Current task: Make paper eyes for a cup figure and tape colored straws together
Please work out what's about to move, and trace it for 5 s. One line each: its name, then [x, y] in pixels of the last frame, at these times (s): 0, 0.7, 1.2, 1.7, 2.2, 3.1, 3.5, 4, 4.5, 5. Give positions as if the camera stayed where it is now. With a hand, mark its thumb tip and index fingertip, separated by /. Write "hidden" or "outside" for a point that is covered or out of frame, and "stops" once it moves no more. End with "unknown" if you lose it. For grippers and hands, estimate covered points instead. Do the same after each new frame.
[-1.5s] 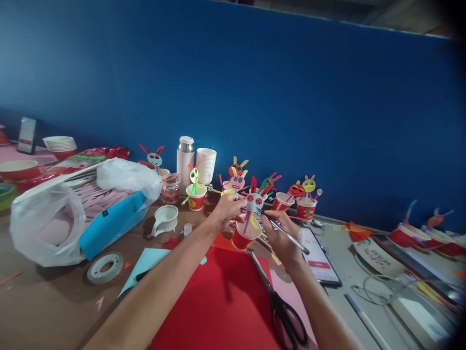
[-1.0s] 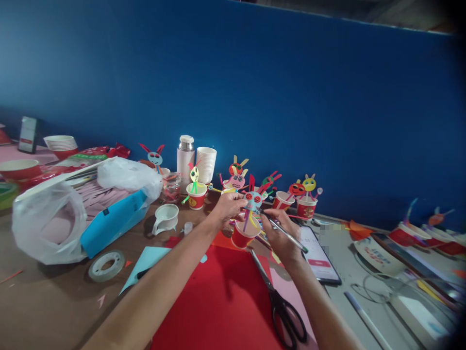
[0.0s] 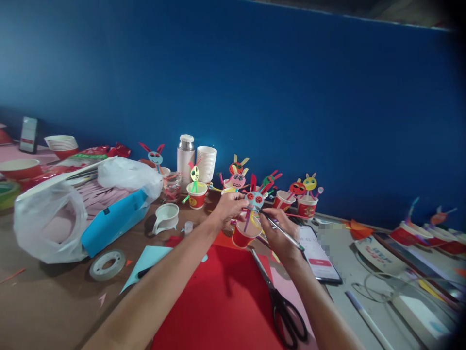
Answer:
black pen: [281, 229] [280, 229] [282, 232] [277, 234] [275, 233] [287, 235] [303, 238] [313, 257] [271, 274] [272, 271]
left hand: [249, 203]/[250, 204] [249, 203]/[250, 203] [250, 202]/[251, 204] [250, 202]/[250, 203] [250, 202]/[250, 203] [249, 202]/[251, 204] [249, 202]/[251, 204] [245, 203]/[246, 193] [220, 258]/[231, 256] [220, 257]/[222, 257]
right hand: [261, 215]/[262, 212] [261, 215]/[262, 212] [261, 215]/[261, 213] [258, 216]/[257, 213] [257, 216]/[256, 212] [263, 215]/[266, 211] [279, 222]/[281, 217] [285, 237]/[285, 233] [264, 262]/[250, 253] [266, 262]/[263, 263]

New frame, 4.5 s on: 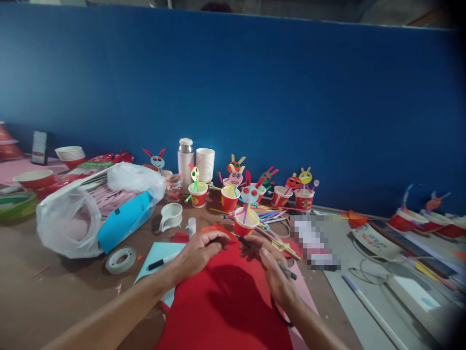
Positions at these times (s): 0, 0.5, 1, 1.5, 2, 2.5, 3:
black pen: [267, 258] [267, 255] [267, 258] [258, 261] [252, 269] [251, 262] [218, 212]
left hand: [221, 247]/[231, 245] [221, 246]/[223, 247] [222, 249]/[222, 246] [226, 256]/[225, 255] [228, 261]/[224, 263] [228, 260]/[230, 253] [197, 217]/[201, 217]
right hand: [259, 247]/[247, 241] [261, 247]/[259, 249] [265, 249]/[265, 258] [259, 254]/[258, 266] [251, 260]/[251, 271] [254, 253]/[254, 264] [259, 258]/[248, 254]

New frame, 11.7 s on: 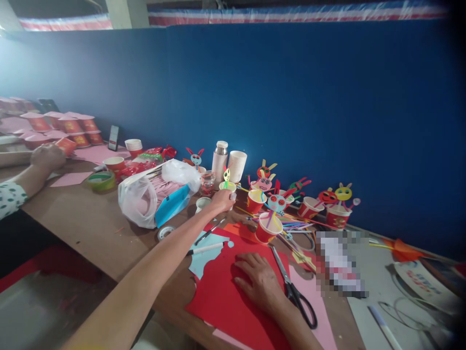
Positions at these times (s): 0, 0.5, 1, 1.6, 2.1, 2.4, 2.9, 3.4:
black pen: [210, 231] [208, 235] [211, 233] [206, 224] [200, 224] stops
left hand: [233, 201]/[233, 200] [225, 215]/[221, 215] [209, 235]/[206, 236] [200, 226]/[201, 226] [200, 222]/[196, 222] [199, 212]/[194, 215] [200, 211]/[199, 214] [201, 211]/[199, 213]

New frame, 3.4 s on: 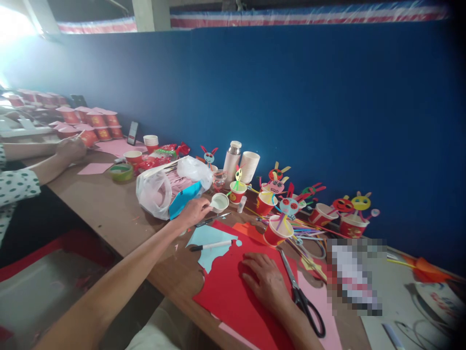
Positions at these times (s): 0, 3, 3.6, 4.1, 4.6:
small white cup with handle: [219, 202] [302, 177] [239, 127] [239, 134] [238, 141]
left hand: [212, 207]/[210, 209] [232, 168]/[227, 173] [234, 134]/[234, 138] [233, 140]/[233, 144] [231, 147]/[231, 151]

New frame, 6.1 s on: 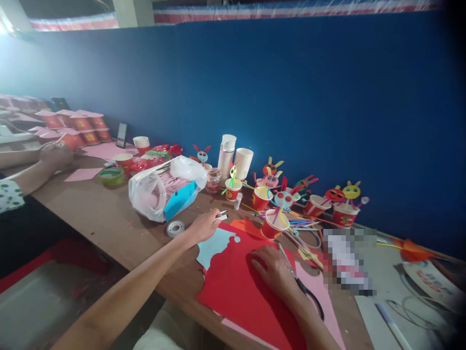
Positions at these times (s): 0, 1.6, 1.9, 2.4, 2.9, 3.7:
white marker with black cap: [219, 219] [220, 222] [200, 201] [198, 188] [199, 191] [220, 209]
light blue paper sheet: [213, 245] [212, 252] [195, 231] [203, 209] [203, 210] [198, 202]
left hand: [219, 220]/[220, 219] [219, 227]/[222, 223] [201, 208]/[204, 205] [197, 192]/[198, 186] [196, 194]/[196, 188] [219, 214]/[218, 214]

